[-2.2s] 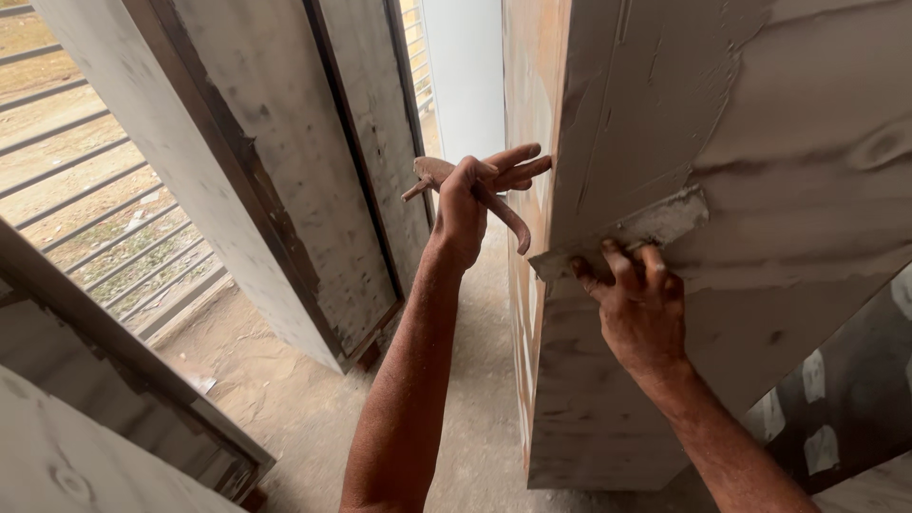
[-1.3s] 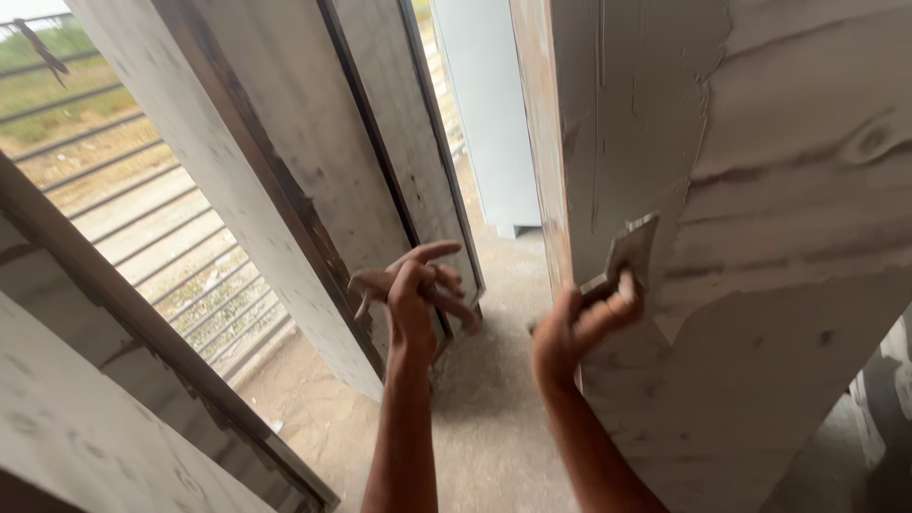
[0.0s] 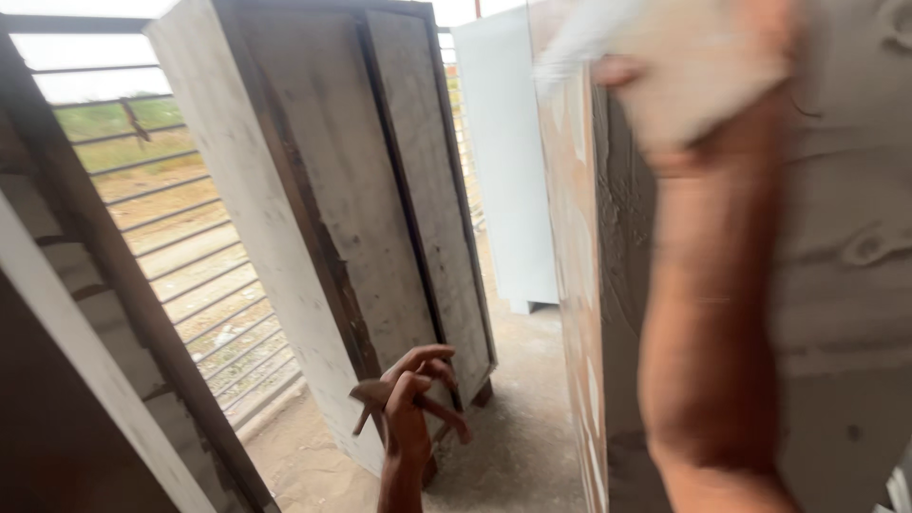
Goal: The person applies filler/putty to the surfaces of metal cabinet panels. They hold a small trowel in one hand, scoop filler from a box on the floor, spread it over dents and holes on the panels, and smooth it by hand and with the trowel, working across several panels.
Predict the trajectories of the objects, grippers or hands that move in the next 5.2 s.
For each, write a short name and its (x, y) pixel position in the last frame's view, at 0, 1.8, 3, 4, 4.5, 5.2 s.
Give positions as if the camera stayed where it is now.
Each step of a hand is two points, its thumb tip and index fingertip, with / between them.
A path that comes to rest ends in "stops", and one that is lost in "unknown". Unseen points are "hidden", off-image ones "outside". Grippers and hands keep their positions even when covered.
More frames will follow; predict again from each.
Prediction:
wide putty trowel: (627, 43) outside (649, 452) (712, 191) (708, 145) (700, 67)
curved metal cabinet door handle: (405, 400) (555, 303) (523, 352) (542, 325) (541, 314) (552, 325)
left hand: (420, 380)/(450, 353) (569, 288)/(594, 262) (539, 342)/(554, 304) (554, 314)/(569, 277) (559, 300)/(568, 270) (563, 312)/(581, 277)
right hand: (639, 58)/outside outside (646, 490)/(613, 456) (751, 232)/(694, 216) unknown

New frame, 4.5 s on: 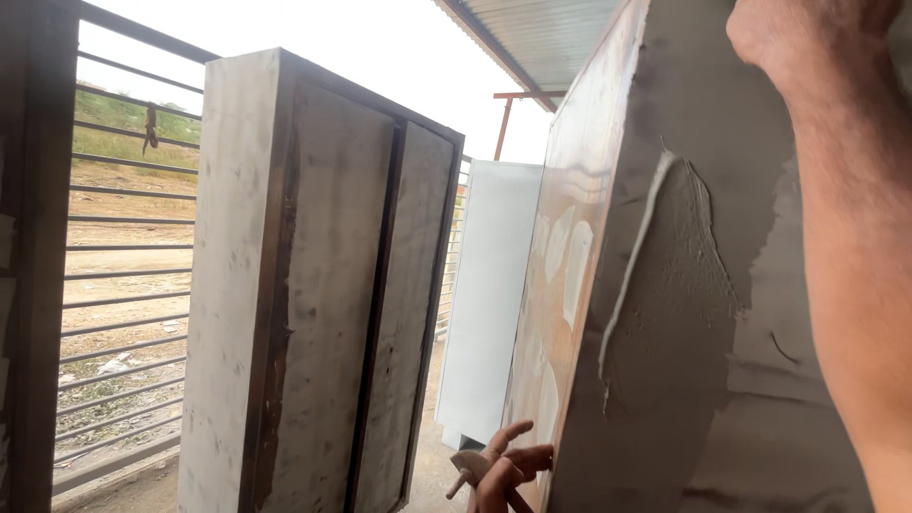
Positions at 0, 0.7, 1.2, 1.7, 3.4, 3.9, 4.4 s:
wide putty trowel: (698, 357) (703, 284) outside outside hidden hidden (837, 218)
curved metal cabinet door handle: (484, 475) (497, 496) outside outside (479, 484) (455, 487) (511, 505)
left hand: (509, 465)/(525, 431) (513, 486)/(540, 446) outside/(483, 484) outside (510, 468)/(516, 425) (492, 476)/(501, 438) (523, 473)/(530, 454)

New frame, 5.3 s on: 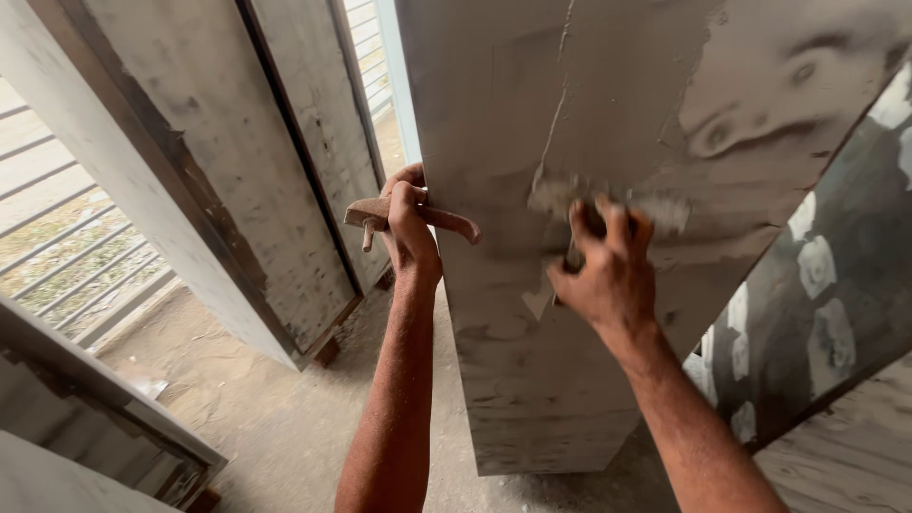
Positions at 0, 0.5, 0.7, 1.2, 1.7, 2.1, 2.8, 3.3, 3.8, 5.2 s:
wide putty trowel: (610, 207) (583, 310) (632, 309) (764, 131) outside outside outside outside (607, 244) hidden
curved metal cabinet door handle: (408, 215) (397, 230) (398, 228) (398, 227) (410, 210) (403, 161) (415, 200) (423, 205) (408, 216) (373, 182)
left hand: (410, 191)/(438, 166) (408, 207)/(433, 170) (403, 193)/(440, 171) (410, 206)/(442, 163) (420, 188)/(433, 143) (413, 127)/(407, 74) (439, 171)/(428, 140) (426, 176)/(426, 146) (416, 192)/(416, 153) (377, 147)/(348, 96)
right hand: (562, 264)/(574, 214) (557, 351)/(556, 321) (621, 352)/(630, 324) (892, 142)/(905, 124) outside outside unknown

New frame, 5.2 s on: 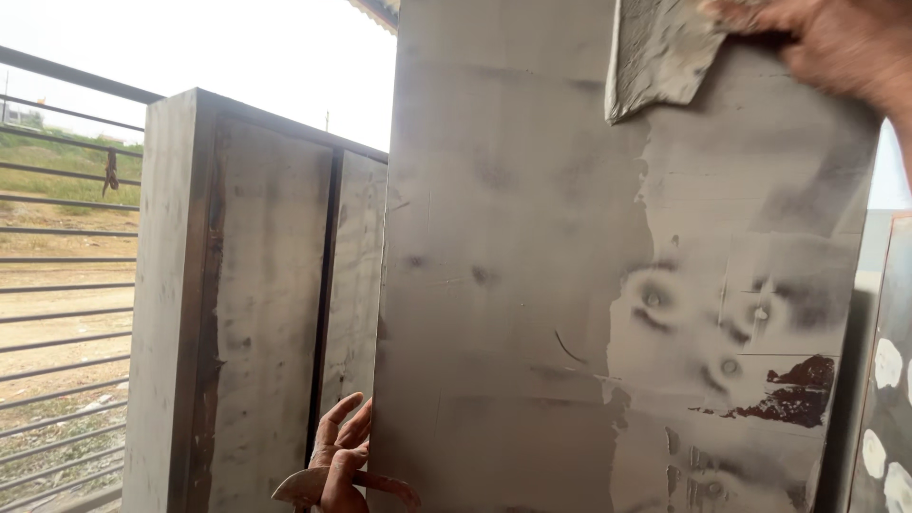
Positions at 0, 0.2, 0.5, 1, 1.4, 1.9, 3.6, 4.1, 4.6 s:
wide putty trowel: (720, 14) (792, 39) (751, 83) (673, 167) (702, 334) outside hidden (673, 406) outside
curved metal cabinet door handle: (342, 483) outside outside outside outside outside (381, 505) (374, 495) outside
left hand: (357, 451)/(356, 396) (356, 483)/(358, 437) (368, 495)/(370, 444) (366, 497)/(380, 448) (364, 488)/(371, 442) (362, 492)/(360, 445) (405, 471)/(382, 387) (396, 469)/(381, 385) outside/(425, 465)
right hand: (785, 39)/(723, 32) (829, 78)/(776, 66) (806, 103)/(757, 86) (756, 249)/(705, 210) (712, 429)/(648, 375) outside unknown

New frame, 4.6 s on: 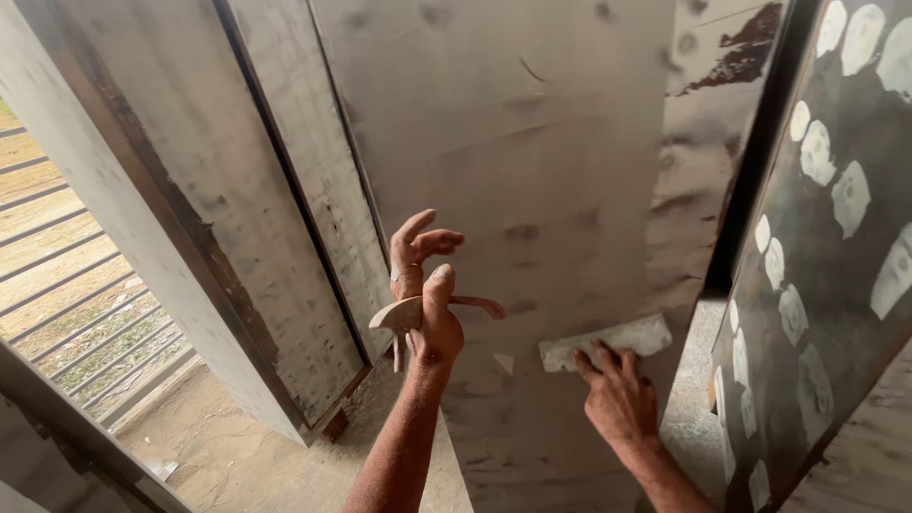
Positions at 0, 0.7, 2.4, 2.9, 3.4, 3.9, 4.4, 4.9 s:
wide putty trowel: (604, 345) outside outside outside outside outside (715, 48) (700, 173)
curved metal cabinet door handle: (428, 309) (734, 233) (756, 183) (762, 175) (777, 186) (775, 188) (726, 319) (712, 357)
left hand: (451, 274)/(434, 213) (755, 237)/(761, 189) (740, 188)/(694, 192) (747, 174)/(706, 186) (769, 201)/(707, 181) (780, 190)/(709, 176) (741, 314)/(684, 291) (696, 344)/(668, 328)
right hand: (603, 380)/(583, 351) outside outside unknown

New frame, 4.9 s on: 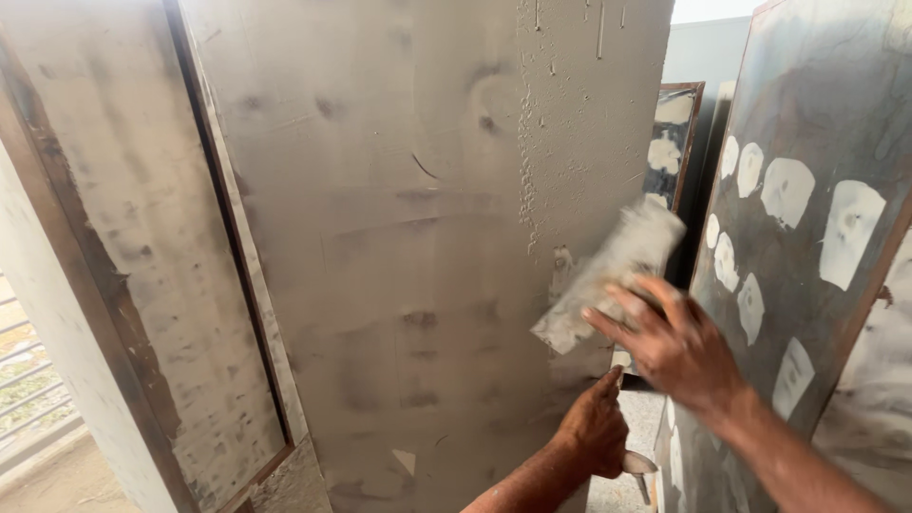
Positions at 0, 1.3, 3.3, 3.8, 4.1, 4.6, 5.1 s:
wide putty trowel: (610, 278) (608, 312) outside outside outside (614, 159) (586, 354)
curved metal cabinet door handle: (633, 465) outside hidden hidden hidden (573, 496) outside
left hand: (617, 450)/(592, 429) outside unknown
right hand: (635, 316)/(581, 308) (613, 364)/(561, 334) outside outside outside (628, 220)/(578, 189) (585, 415)/(545, 368)

